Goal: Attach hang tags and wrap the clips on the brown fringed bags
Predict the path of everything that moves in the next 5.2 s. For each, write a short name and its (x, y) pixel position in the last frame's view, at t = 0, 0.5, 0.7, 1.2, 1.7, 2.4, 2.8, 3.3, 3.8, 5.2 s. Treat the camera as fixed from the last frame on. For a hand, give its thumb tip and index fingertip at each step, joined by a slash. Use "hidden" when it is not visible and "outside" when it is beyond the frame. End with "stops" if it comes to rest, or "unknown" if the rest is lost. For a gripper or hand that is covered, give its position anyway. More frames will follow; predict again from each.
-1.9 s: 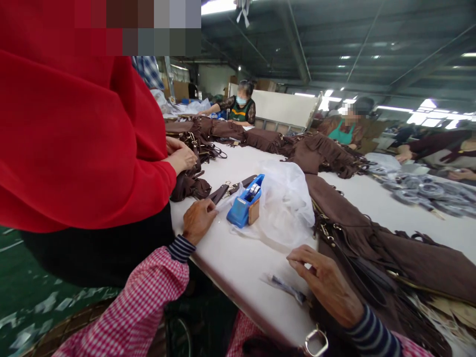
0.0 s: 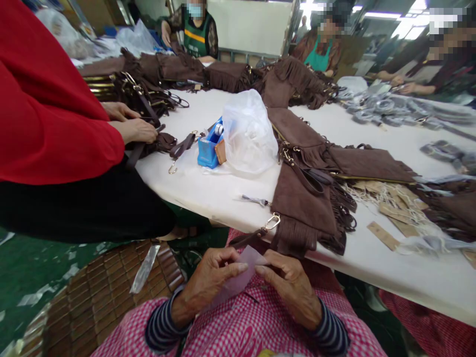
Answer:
clear plastic sleeve: (239, 274) (208, 259) (200, 274) (198, 297) (191, 272) (191, 284) (192, 292) (197, 268) (211, 263) (194, 285)
brown fringed bag with wrist strap: (306, 206) (298, 208) (290, 212) (280, 217) (271, 221) (275, 217) (277, 217) (274, 216) (279, 212) (280, 209)
left hand: (246, 264)/(240, 274) (211, 267)/(202, 273) (201, 274)/(202, 272) (207, 280)/(211, 285) (193, 275)/(195, 275) (206, 263)/(206, 258) (210, 268)/(214, 257) (204, 257)/(207, 246) (217, 257)/(218, 243) (208, 261)/(208, 276)
right hand: (257, 265)/(255, 270) (235, 243)/(233, 241) (230, 250)/(228, 249) (228, 249)/(225, 251) (215, 247)/(221, 242) (220, 248)/(224, 245) (221, 248)/(225, 248) (219, 260)/(220, 264) (221, 262)/(224, 266) (227, 243)/(228, 240)

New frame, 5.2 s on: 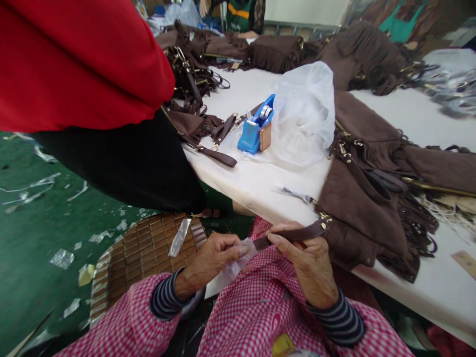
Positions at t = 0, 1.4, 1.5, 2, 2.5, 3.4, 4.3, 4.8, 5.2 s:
clear plastic sleeve: (231, 268) (240, 251) (241, 250) (243, 253) (246, 265) (259, 265) (252, 262) (267, 252) (268, 246)
brown fringed bag with wrist strap: (368, 213) (367, 213) (365, 213) (366, 213) (369, 213) (377, 216) (378, 215) (382, 209) (385, 209)
left hand: (247, 248)/(245, 263) (247, 253)/(241, 256) (247, 254)/(240, 256) (256, 251)/(254, 254) (267, 247)/(266, 249) (293, 227)/(295, 235) (269, 253)/(259, 261) (285, 248)/(273, 256) (290, 238)/(276, 247)
right hand: (272, 235)/(272, 232) (272, 236)/(273, 235) (276, 232)/(279, 230) (273, 231)/(275, 230) (271, 236)/(269, 238) (303, 224)/(284, 225) (309, 227)/(290, 230) (328, 220)/(317, 225) (324, 217)/(318, 216)

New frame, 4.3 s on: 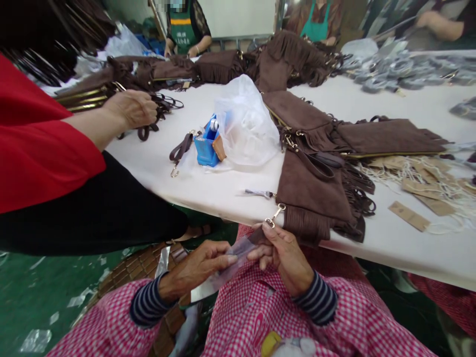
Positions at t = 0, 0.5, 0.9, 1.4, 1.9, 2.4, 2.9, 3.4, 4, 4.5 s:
clear plastic sleeve: (223, 273) (233, 259) (235, 252) (228, 250) (231, 247) (250, 231) (246, 238) (247, 239) (254, 235) (244, 234)
brown fringed bag with wrist strap: (315, 195) (316, 190) (322, 188) (321, 184) (322, 182) (324, 183) (324, 183) (322, 190) stops
left hand: (237, 259)/(232, 270) (247, 250)/(241, 261) (252, 238)/(245, 250) (262, 217)/(257, 236) (264, 213)/(261, 231) (279, 209)/(277, 224) (277, 206)/(276, 222) (274, 208)/(277, 223) (288, 202)/(290, 218) (286, 204)/(282, 211)
right hand: (264, 223)/(255, 229) (280, 212)/(275, 218) (281, 209)/(277, 209) (282, 214)/(279, 220) (281, 215)/(281, 221) (293, 214)/(277, 191) (290, 208)/(290, 211) (291, 212)/(285, 205) (294, 213)/(285, 215) (279, 212)/(278, 211)

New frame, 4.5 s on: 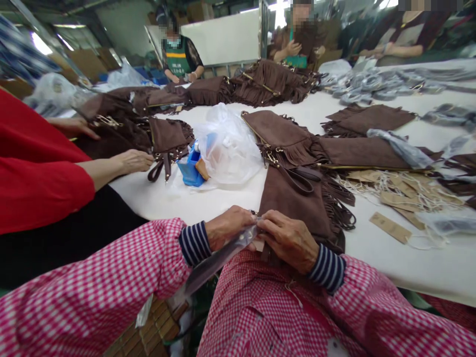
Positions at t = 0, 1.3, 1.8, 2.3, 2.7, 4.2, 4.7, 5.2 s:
clear plastic sleeve: (221, 258) (237, 244) (241, 238) (211, 263) (206, 270) hidden hidden (226, 245)
brown fringed bag with wrist strap: (297, 205) (293, 207) (294, 203) (294, 207) (288, 208) (267, 215) (268, 221) (280, 197)
left hand: (262, 223)/(259, 232) (234, 242)/(233, 254) (233, 244)/(240, 238) (169, 288)/(179, 295) (231, 235)/(228, 257) (229, 244)/(239, 245) (227, 241)/(237, 239) (231, 246)/(229, 258)
right hand: (259, 232)/(258, 231) (243, 236)/(248, 242) (241, 234)/(247, 235) (244, 236)/(241, 236) (243, 237)/(235, 235) (171, 161)/(179, 165) unknown

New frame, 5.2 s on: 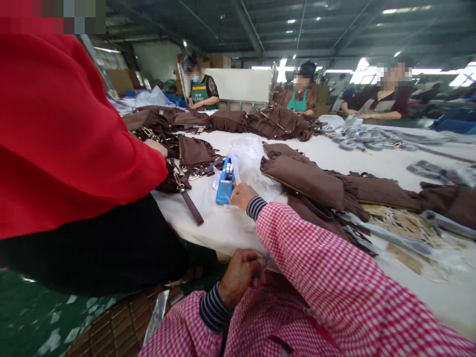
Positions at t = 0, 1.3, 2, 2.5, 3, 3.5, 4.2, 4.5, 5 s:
clear plastic sleeve: (262, 262) (271, 256) (269, 261) (275, 296) (276, 267) (275, 268) (269, 275) (266, 286) (275, 265)
brown fringed bag with wrist strap: (316, 218) (318, 234) (319, 235) (319, 237) (318, 235) (318, 230) (319, 237) (317, 237) (311, 239)
left hand: (268, 263)/(266, 276) (269, 259)/(268, 273) (270, 259)/(268, 273) (286, 281)/(285, 296) (266, 278)/(271, 282) (266, 283)/(269, 270) (272, 273)/(271, 293) (276, 265)/(274, 285) (263, 255)/(262, 247)

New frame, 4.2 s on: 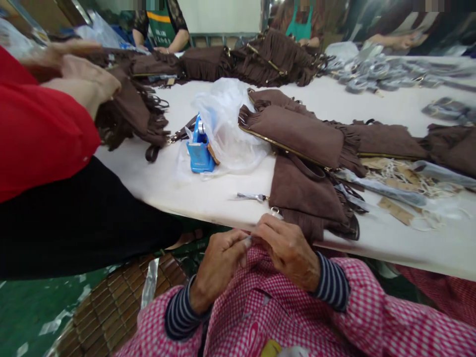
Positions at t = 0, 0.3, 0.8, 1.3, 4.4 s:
clear plastic sleeve: (248, 242) (243, 254) (254, 232) (265, 219) hidden
brown fringed bag with wrist strap: (306, 198) (305, 198) (298, 200) (288, 197) outside
left hand: (251, 240)/(249, 258) (254, 233)/(251, 252) (240, 224)/(241, 214) (295, 177)/(278, 165) unknown
right hand: (260, 234)/(254, 242) (266, 251)/(251, 232) (334, 226)/(329, 210) (334, 217)/(331, 203) (304, 147)/(293, 127)

